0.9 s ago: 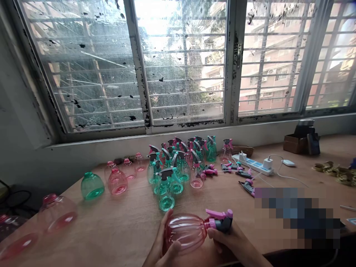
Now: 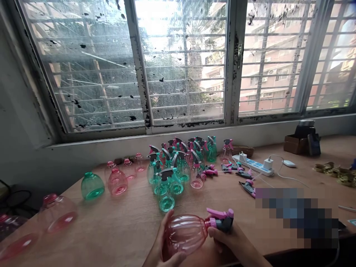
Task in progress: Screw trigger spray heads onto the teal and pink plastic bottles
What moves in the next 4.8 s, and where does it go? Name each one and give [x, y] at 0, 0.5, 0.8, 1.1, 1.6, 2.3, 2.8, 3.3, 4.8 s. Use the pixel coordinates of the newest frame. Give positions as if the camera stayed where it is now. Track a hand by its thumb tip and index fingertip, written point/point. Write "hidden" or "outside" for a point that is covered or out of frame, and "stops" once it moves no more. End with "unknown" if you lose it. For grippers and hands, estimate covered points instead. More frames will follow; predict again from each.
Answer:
pink ribbed plastic bottle: [186, 234] [185, 240] [185, 237] [186, 235] [185, 239] [185, 241] [186, 236] [186, 233] [185, 238]
left hand: [182, 251]/[172, 212] [174, 241]/[171, 212] [181, 252]/[172, 212] [183, 256]/[171, 211] [175, 244]/[171, 213] [169, 236]/[170, 212] [172, 241]/[170, 211] [180, 249]/[171, 212] [177, 248]/[171, 212]
right hand: [210, 226]/[203, 213] [207, 235]/[206, 226] [208, 232]/[203, 217] [209, 231]/[202, 215] [208, 234]/[202, 219] [207, 238]/[204, 227] [207, 233]/[205, 226] [208, 227]/[202, 213] [209, 229]/[203, 219]

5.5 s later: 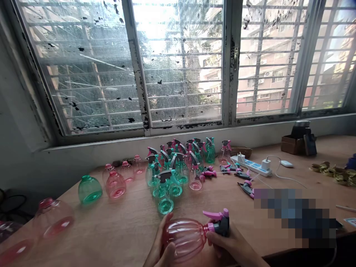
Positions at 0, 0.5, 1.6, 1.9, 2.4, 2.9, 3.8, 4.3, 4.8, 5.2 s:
left hand: [168, 240]/[170, 215] [169, 242]/[166, 213] [179, 250]/[168, 213] [168, 238]/[168, 214] [176, 245]/[168, 214] [176, 247]/[171, 216] [181, 260]/[169, 212] [181, 255]/[171, 212] [179, 252]/[167, 211] [181, 256]/[171, 212]
right hand: [208, 232]/[203, 225] [207, 235]/[202, 222] [206, 231]/[202, 215] [205, 241]/[205, 232] [206, 229]/[201, 215] [209, 228]/[203, 219] [209, 223]/[210, 227] [208, 228]/[207, 231] [209, 225]/[207, 227] [209, 227]/[205, 220]

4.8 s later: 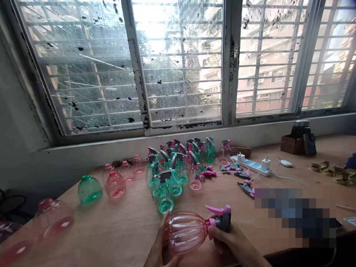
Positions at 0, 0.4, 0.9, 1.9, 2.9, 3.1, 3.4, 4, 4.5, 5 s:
left hand: [179, 251]/[167, 211] [181, 256]/[171, 212] [180, 256]/[173, 214] [181, 256]/[172, 214] [181, 256]/[175, 213] [181, 256]/[175, 213] [182, 256]/[171, 211] [178, 253]/[170, 213] [178, 251]/[165, 211] [180, 252]/[166, 211]
right hand: [209, 225]/[207, 227] [209, 226]/[205, 220] [209, 227]/[206, 224] [211, 226]/[208, 220] [210, 226]/[206, 219] [210, 224]/[208, 219] [211, 223]/[208, 220] [207, 233]/[204, 221] [208, 230]/[209, 233] [208, 227]/[211, 234]

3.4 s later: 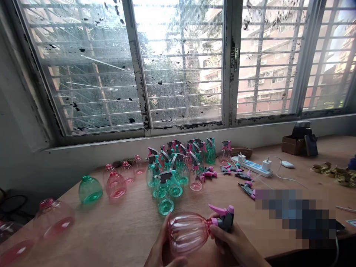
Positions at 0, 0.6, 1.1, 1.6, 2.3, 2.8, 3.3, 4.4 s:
pink and grey trigger spray head: [224, 219] [222, 226] [221, 222] stops
right hand: [211, 225]/[209, 221] [207, 234]/[204, 222] [209, 231]/[209, 235] [209, 228]/[211, 235] [210, 227]/[211, 228] [210, 228]/[210, 230] [209, 231]/[208, 229] [210, 227]/[209, 226]

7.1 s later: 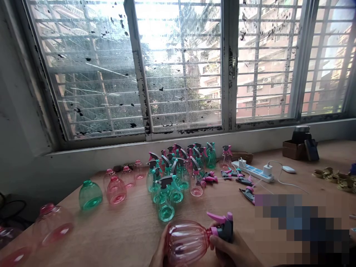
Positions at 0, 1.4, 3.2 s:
right hand: [210, 235]/[211, 241] [210, 236]/[213, 248] [212, 235]/[211, 239]

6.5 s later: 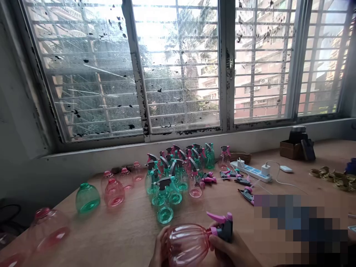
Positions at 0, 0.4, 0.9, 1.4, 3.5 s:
right hand: [210, 236]/[213, 245] [210, 238]/[212, 247] [211, 236]/[212, 245] [211, 235]/[214, 247] [211, 233]/[213, 236]

